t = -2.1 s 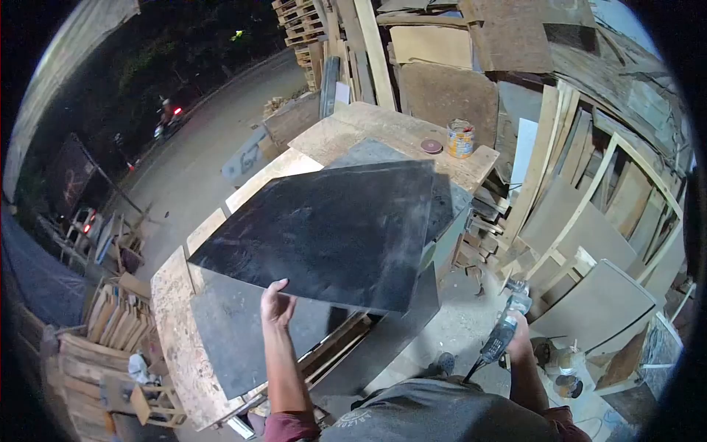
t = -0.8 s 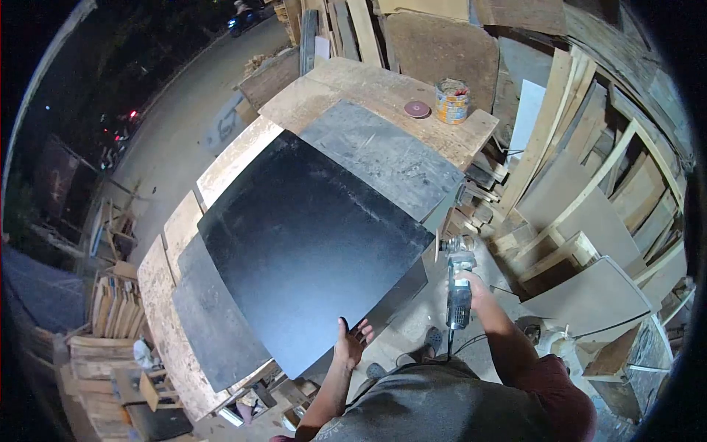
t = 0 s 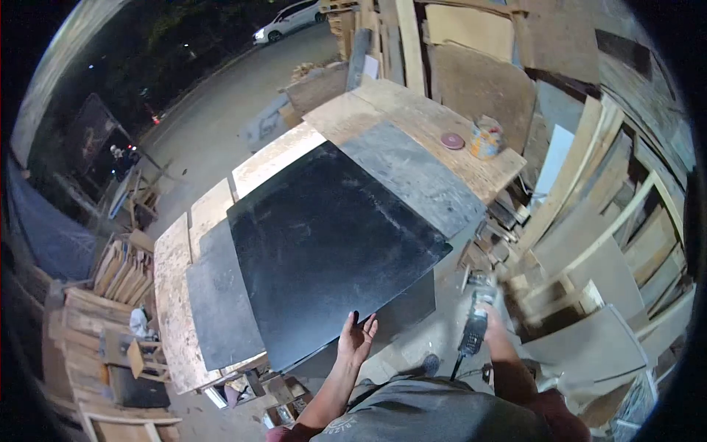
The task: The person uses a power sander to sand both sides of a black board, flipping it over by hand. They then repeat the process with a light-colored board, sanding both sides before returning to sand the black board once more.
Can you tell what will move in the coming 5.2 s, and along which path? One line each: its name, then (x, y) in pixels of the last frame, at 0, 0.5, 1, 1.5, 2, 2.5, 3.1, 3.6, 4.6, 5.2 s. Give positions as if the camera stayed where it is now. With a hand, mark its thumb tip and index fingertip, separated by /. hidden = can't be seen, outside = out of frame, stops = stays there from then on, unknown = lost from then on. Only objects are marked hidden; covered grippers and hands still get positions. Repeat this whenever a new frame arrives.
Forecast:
black laminated board: (326, 252) (314, 231) (299, 225) (321, 257) (313, 259) (313, 267) stops
teal angle grinder with sanding disc: (478, 315) (486, 331) (460, 381) (448, 388) (456, 332) (479, 316) (466, 319) (461, 318) (374, 347) (217, 365)
left hand: (350, 314)/(357, 316) (325, 283)/(323, 279) (202, 315)/(203, 311) (222, 312)/(224, 310) (354, 329)/(347, 301) (321, 341)/(326, 317) (318, 347)/(320, 321) (318, 346)/(320, 321) (380, 386)/(379, 348) (238, 399)/(229, 366)
right hand: (479, 305)/(474, 307) (490, 316)/(486, 315) (474, 360)/(468, 360) (465, 369)/(460, 366) (460, 319)/(457, 319) (476, 309)/(471, 311) (463, 311)/(456, 313) (458, 312)/(451, 315) (403, 325)/(398, 315) (233, 350)/(233, 346)

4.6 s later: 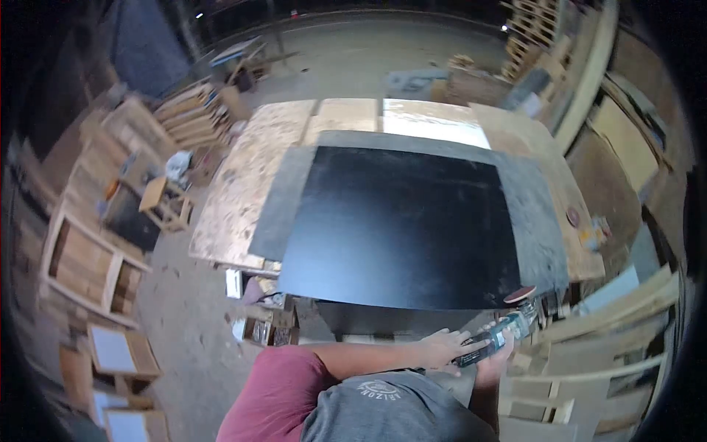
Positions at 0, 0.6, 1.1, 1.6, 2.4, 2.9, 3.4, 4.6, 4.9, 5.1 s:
black laminated board: (403, 227) (403, 227) (403, 227) (403, 227) (403, 227) (403, 227) (406, 233) (478, 276) (525, 346) (566, 408)
teal angle grinder with sanding disc: (497, 334) (348, 264) (279, 244) (239, 236) (238, 220) (233, 214) (234, 224) stops
left hand: (459, 372)/(487, 338) (317, 316)/(317, 272) (279, 271)/(268, 257) (238, 249)/(231, 243) (243, 236)/(226, 229) (246, 240)/(233, 231) (354, 302)/(359, 301) (340, 271)/(346, 265) (403, 321)/(429, 289) outside/(509, 409)
right hand: (504, 330)/(502, 320) (337, 260)/(333, 254) (245, 227)/(268, 215) (259, 80)/(260, 121) (395, 318)/(394, 318) (451, 319)/(447, 321) (523, 293)/(533, 295) (498, 432)/(491, 425) outside outside

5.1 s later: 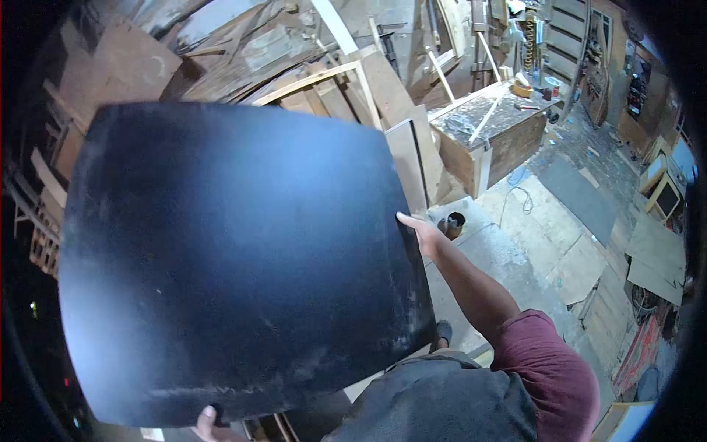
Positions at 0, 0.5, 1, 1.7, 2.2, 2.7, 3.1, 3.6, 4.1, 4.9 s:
black laminated board: (243, 260) (324, 114) (284, 107) (361, 138) (381, 173) (382, 188) (372, 187) stops
board with one beige and one black face: (303, 384) (303, 384) (303, 384) (303, 384) (303, 384) (303, 384) (303, 384) (303, 384) (303, 384) (307, 398)
left hand: (208, 408)/(187, 382) (262, 214)/(276, 215) (312, 171)/(338, 173) (409, 305)/(415, 310) (428, 287)/(431, 296) (455, 318)/(458, 320) (441, 385)/(443, 388) (433, 397)/(437, 395) (443, 395)/(451, 391) (463, 406)/(472, 401)
right hand: (400, 214)/(389, 217) (468, 39)/(464, 35) (301, 30)/(301, 23) (353, 107)/(356, 104) (375, 144)/(376, 141) (375, 153)/(372, 152) (354, 264)/(346, 263) (290, 379)/(272, 382) (289, 383)/(289, 382) (291, 394)/(294, 391)

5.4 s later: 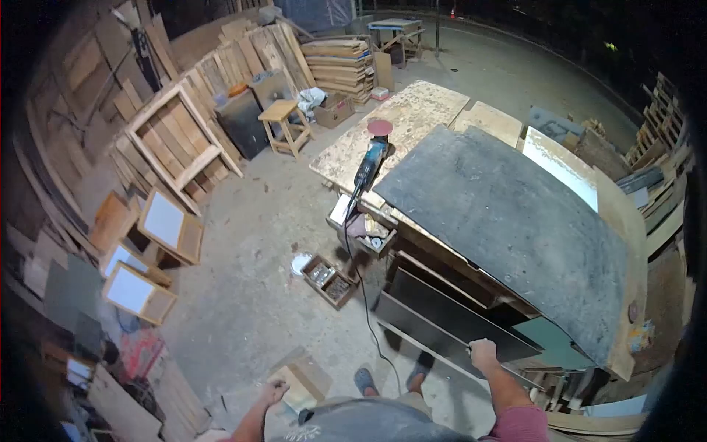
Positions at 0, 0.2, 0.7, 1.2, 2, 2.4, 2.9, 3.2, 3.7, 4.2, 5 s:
board with one beige and one black face: (453, 323) (447, 336) (512, 236) (565, 119) (514, 224) (501, 248) (499, 250) (509, 241) (510, 244) (510, 243) (503, 239)
left hand: (289, 386)/(284, 383) (323, 364)/(320, 360) (434, 349)/(442, 348) (504, 193)/(539, 229) (508, 233)/(528, 239) (401, 274)/(430, 272) (400, 268)/(407, 271) (411, 236)/(419, 239) (419, 236)/(422, 242) (429, 240)/(434, 246) (389, 200)/(378, 211)
right hand: (471, 350)/(474, 351) (491, 348)/(500, 347) (655, 329)/(659, 343) unknown

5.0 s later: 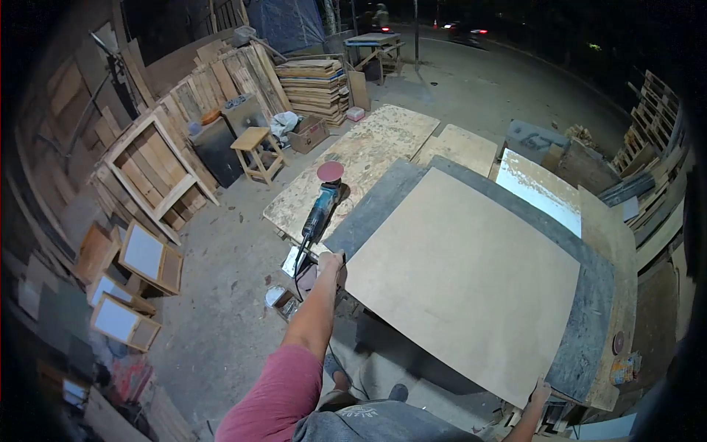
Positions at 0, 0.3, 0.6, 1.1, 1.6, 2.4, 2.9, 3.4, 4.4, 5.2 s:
teal angle grinder with sanding disc: (321, 210) (321, 210) (321, 210) (321, 210) (321, 210) (321, 210) (321, 210) (323, 207) outside outside
left hand: (341, 250)/(331, 261) (342, 252)/(333, 263) (333, 266)/(330, 273) (350, 283)/(350, 285) (362, 284)/(363, 288) (367, 286)/(365, 296) (347, 275)/(336, 286) (328, 221)/(317, 206) outside outside/(381, 439)
right hand: (542, 374)/(538, 386) (544, 372)/(537, 385) (545, 376)/(538, 389) (536, 385)/(533, 395) (555, 376)/(548, 391) (555, 369)/(554, 381) (520, 385)/(527, 391) outside outside outside

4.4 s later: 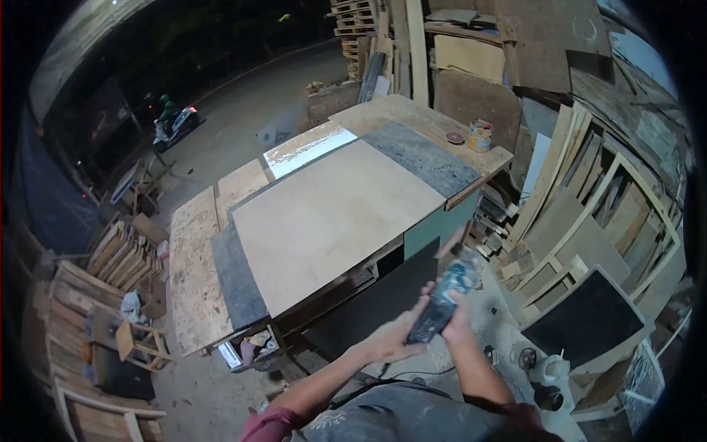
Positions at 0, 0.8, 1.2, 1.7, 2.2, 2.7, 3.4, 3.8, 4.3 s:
teal angle grinder with sanding disc: (444, 298) (408, 334) (321, 316) (290, 323) (333, 318) (335, 316) (347, 320) (296, 321) (291, 317)
left hand: (427, 346)/(421, 295) (392, 378)/(397, 335) (266, 298)/(261, 286) (265, 294)/(256, 268) (272, 317)/(266, 286) (280, 311)/(276, 285) (283, 310)/(278, 285) (260, 291)/(248, 265) unknown
right hand: (450, 292)/(435, 282) (417, 324)/(410, 317) (321, 330)/(328, 315) (294, 341)/(297, 324) (332, 334)/(343, 317) (330, 335)/(341, 317) (342, 338)/(352, 321) (299, 339)/(305, 324) (291, 336)/(299, 317)

